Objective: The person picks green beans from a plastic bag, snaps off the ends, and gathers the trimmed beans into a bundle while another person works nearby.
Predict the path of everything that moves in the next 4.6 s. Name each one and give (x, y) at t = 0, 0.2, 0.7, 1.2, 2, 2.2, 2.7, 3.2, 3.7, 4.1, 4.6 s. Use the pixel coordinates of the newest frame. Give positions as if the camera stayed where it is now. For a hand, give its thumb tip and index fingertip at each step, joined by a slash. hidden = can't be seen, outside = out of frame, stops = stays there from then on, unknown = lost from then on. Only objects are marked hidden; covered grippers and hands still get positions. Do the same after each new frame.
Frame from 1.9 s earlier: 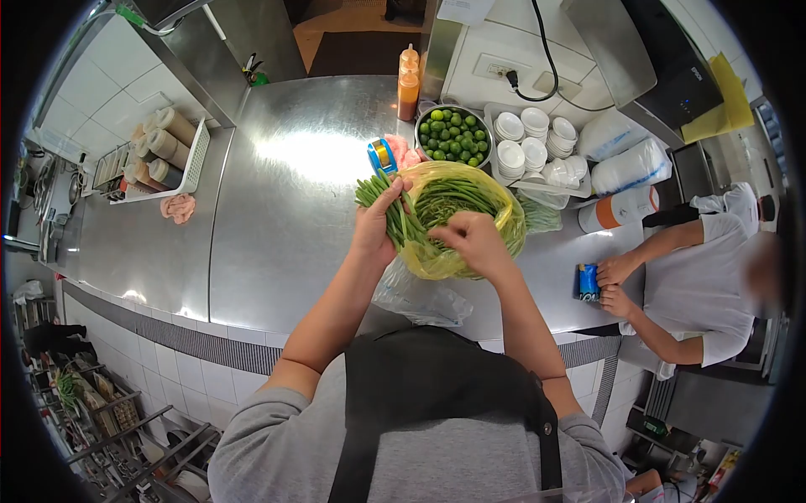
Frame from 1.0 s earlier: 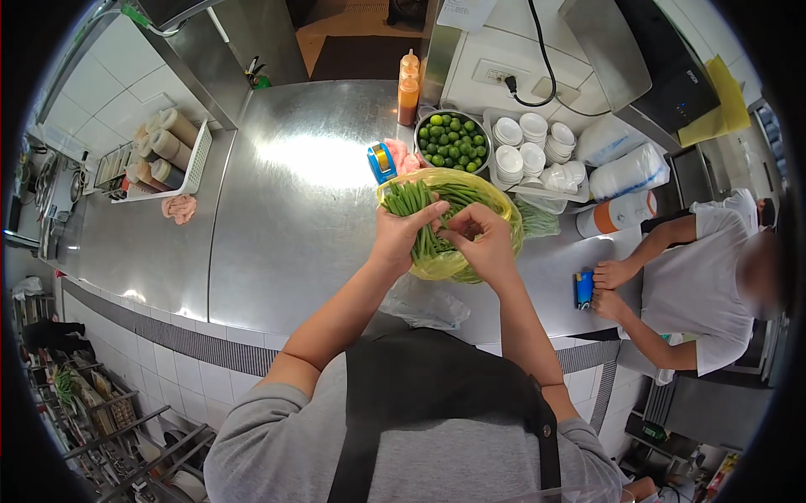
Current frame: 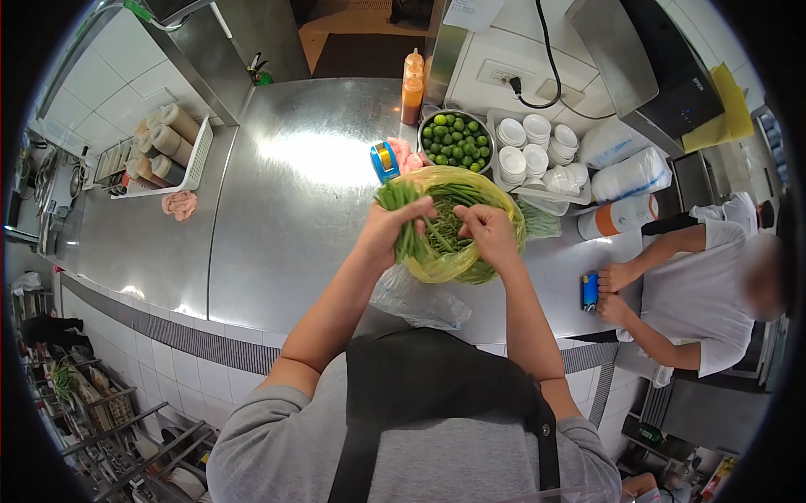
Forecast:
bundle of trimmed green beans: (405, 214) (391, 203) (393, 209) (388, 212) (430, 210) (433, 214) (415, 219) (386, 203) (392, 209) (354, 216) (356, 239)
left hand: (430, 204)/(426, 200) (408, 183)/(407, 185) (408, 188)/(408, 189) (390, 185)/(394, 195) (459, 220)/(453, 203) (457, 222)/(454, 208) (445, 223)/(438, 210) (398, 179)/(399, 178) (414, 193)/(408, 184) (354, 196)/(359, 188) (359, 225)/(366, 215)
right hand: (456, 217)/(462, 227) (443, 228)/(440, 242) (425, 256)/(428, 253) (458, 200)/(456, 196) (472, 202)/(472, 198) (476, 205)/(478, 203) (457, 218)/(458, 214) (452, 225)/(455, 233) (441, 223)/(448, 228) (414, 154)/(420, 152) (369, 171)/(378, 142)

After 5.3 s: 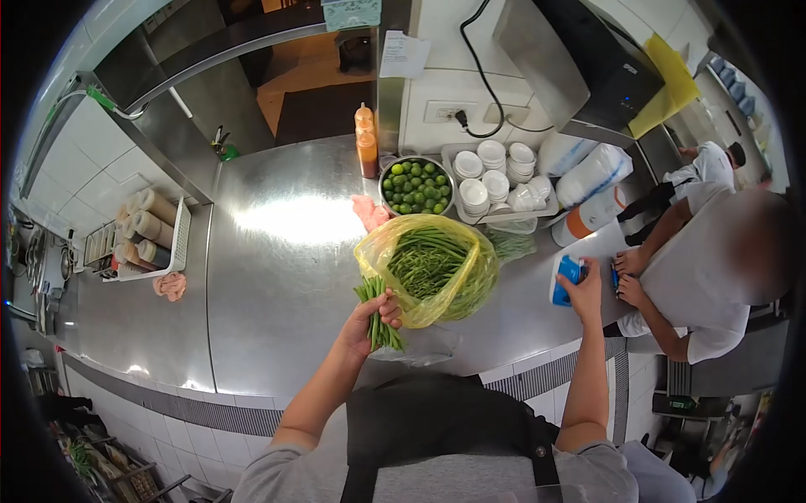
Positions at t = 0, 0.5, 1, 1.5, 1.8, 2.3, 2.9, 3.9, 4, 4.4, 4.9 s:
bundle of trimmed green beans: (378, 314) (386, 325) (391, 325) (367, 319) (381, 284) (378, 268) (377, 267) (377, 270) (359, 266) (351, 266) (357, 271)
left hand: (381, 294)/(388, 291) (392, 298)/(389, 312) (404, 303)/(398, 309) (380, 309)/(377, 302) (402, 270)/(402, 262) (403, 256)/(396, 249) (403, 260)/(398, 254) (398, 258)/(395, 253) (379, 249)/(376, 244) (358, 244)/(351, 236) (356, 248)/(359, 243)
right hand: (560, 278)/(581, 259) (563, 267)/(580, 253) (489, 254)/(497, 225) (465, 258)/(468, 252) (454, 269)/(457, 262) (420, 284)/(423, 275) (427, 258)/(428, 266) (429, 258)/(430, 258) (427, 267)/(428, 253) (402, 285)/(404, 278) (400, 311)/(396, 306)

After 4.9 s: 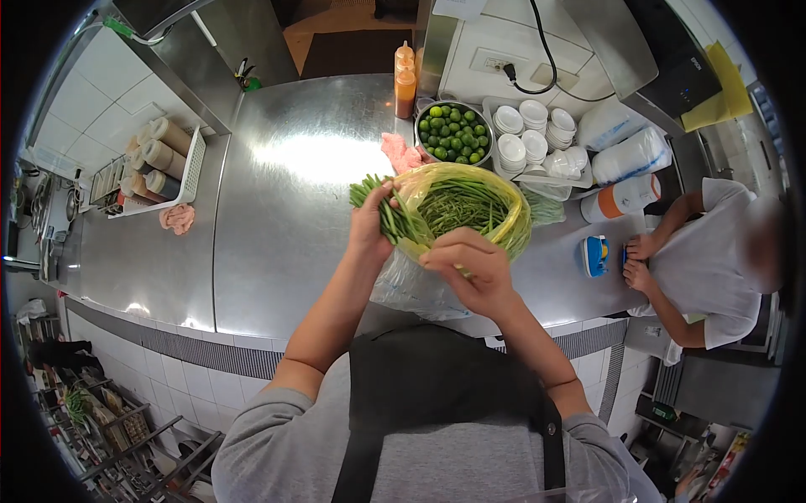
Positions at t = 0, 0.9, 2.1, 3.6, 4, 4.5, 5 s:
bundle of trimmed green beans: (385, 210) (426, 224) (396, 201) (409, 224) (426, 214) (434, 210) (434, 210)
left hand: (388, 185)/(390, 180) (458, 224)/(451, 210) (419, 180)/(415, 175) (429, 200)/(423, 202) (455, 208)/(451, 199) stops
right hand: (435, 256)/(433, 250) (471, 204)/(471, 199) (451, 212)/(454, 207) (463, 191)/(463, 186) (458, 203)/(462, 194) (459, 190)/(451, 182) (458, 187)/(461, 187)

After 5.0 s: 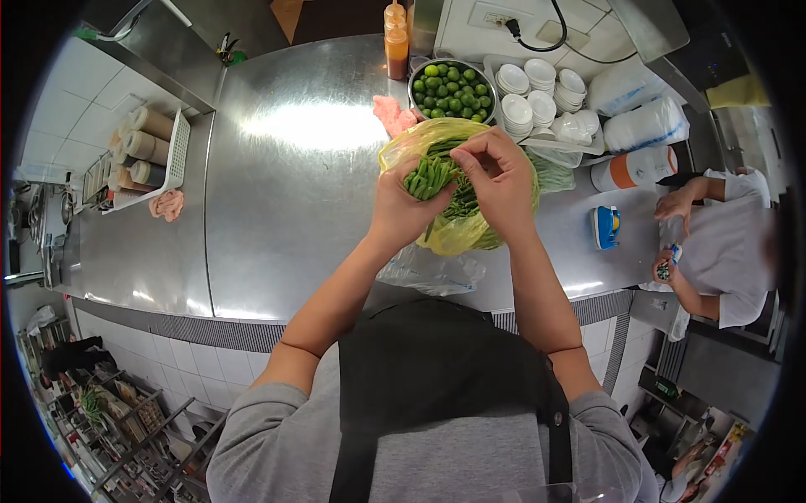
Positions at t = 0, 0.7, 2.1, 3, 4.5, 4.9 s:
bundle of trimmed green beans: (429, 181) (381, 164) (411, 169) (416, 175) (355, 158) (391, 199)
left hand: (452, 184)/(448, 175) (396, 133)/(394, 128) (448, 162)/(438, 157) (450, 168)/(437, 160) (358, 126)/(361, 124) (392, 170)/(396, 168)
right hand: (456, 154)/(459, 155) (440, 179)/(443, 174) (453, 175)/(451, 174) (462, 167)/(464, 160) (418, 219)/(421, 217) (456, 162)/(450, 155)

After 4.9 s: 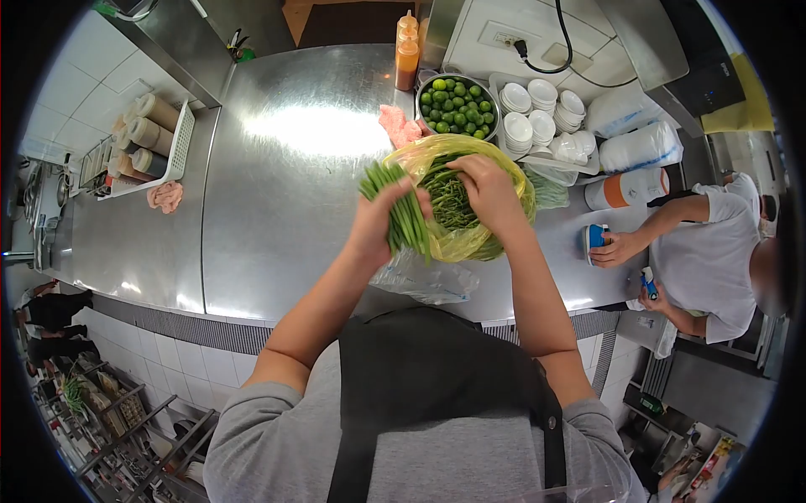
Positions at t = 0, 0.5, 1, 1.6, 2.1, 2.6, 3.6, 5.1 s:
bundle of trimmed green beans: (397, 206) (415, 219) (423, 182) (405, 190) (386, 185) (384, 186) (418, 192) (411, 183)
left hand: (400, 178)/(403, 177) (456, 230)/(445, 219) (461, 194)/(453, 176) (441, 195)/(434, 186) (413, 165)/(399, 160) (404, 167)/(396, 160) (450, 187)/(446, 176) (441, 176)/(430, 168)
right hand: (460, 174)/(455, 168) (479, 162)/(475, 148) (472, 183)/(472, 170) (483, 181)/(481, 187) (431, 213)/(437, 212) (431, 239)/(429, 234) (476, 167)/(481, 157) (445, 200)/(449, 194)

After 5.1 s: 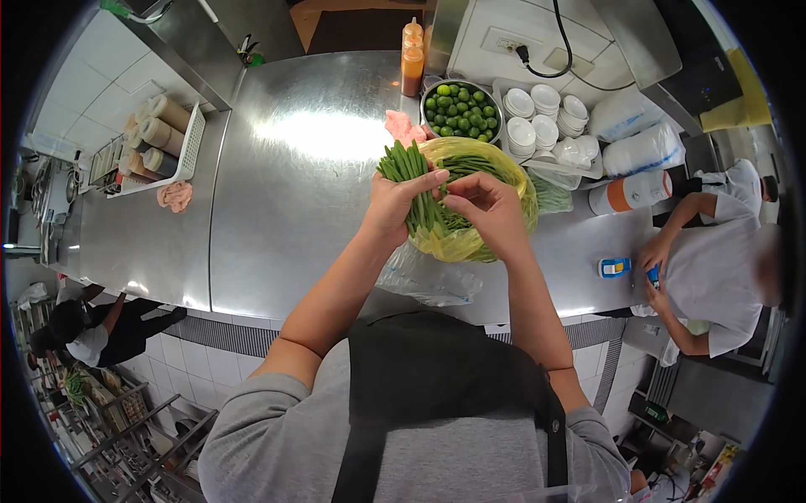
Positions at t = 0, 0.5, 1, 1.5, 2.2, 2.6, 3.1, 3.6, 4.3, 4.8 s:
bundle of trimmed green beans: (413, 184) (418, 188) (400, 180) (398, 181) (410, 198) (413, 191) (430, 192) (389, 181) (383, 186) (391, 193)
left hand: (442, 176)/(432, 169) (448, 181)/(440, 174) (419, 158)/(412, 155) (422, 166)/(414, 157) (414, 177)/(420, 168) (433, 178)/(430, 167) (462, 207)/(449, 187) (413, 164)/(403, 155) (393, 166)/(393, 155) (404, 175)/(408, 169)
right hand: (446, 201)/(451, 195) (459, 187)/(455, 192) (444, 215)/(440, 194) (447, 204)/(447, 199) (496, 182)/(498, 176) (484, 172)/(486, 162) (467, 188)/(468, 185) (474, 186)/(469, 175) (451, 200)/(453, 194) (480, 171)/(472, 160)

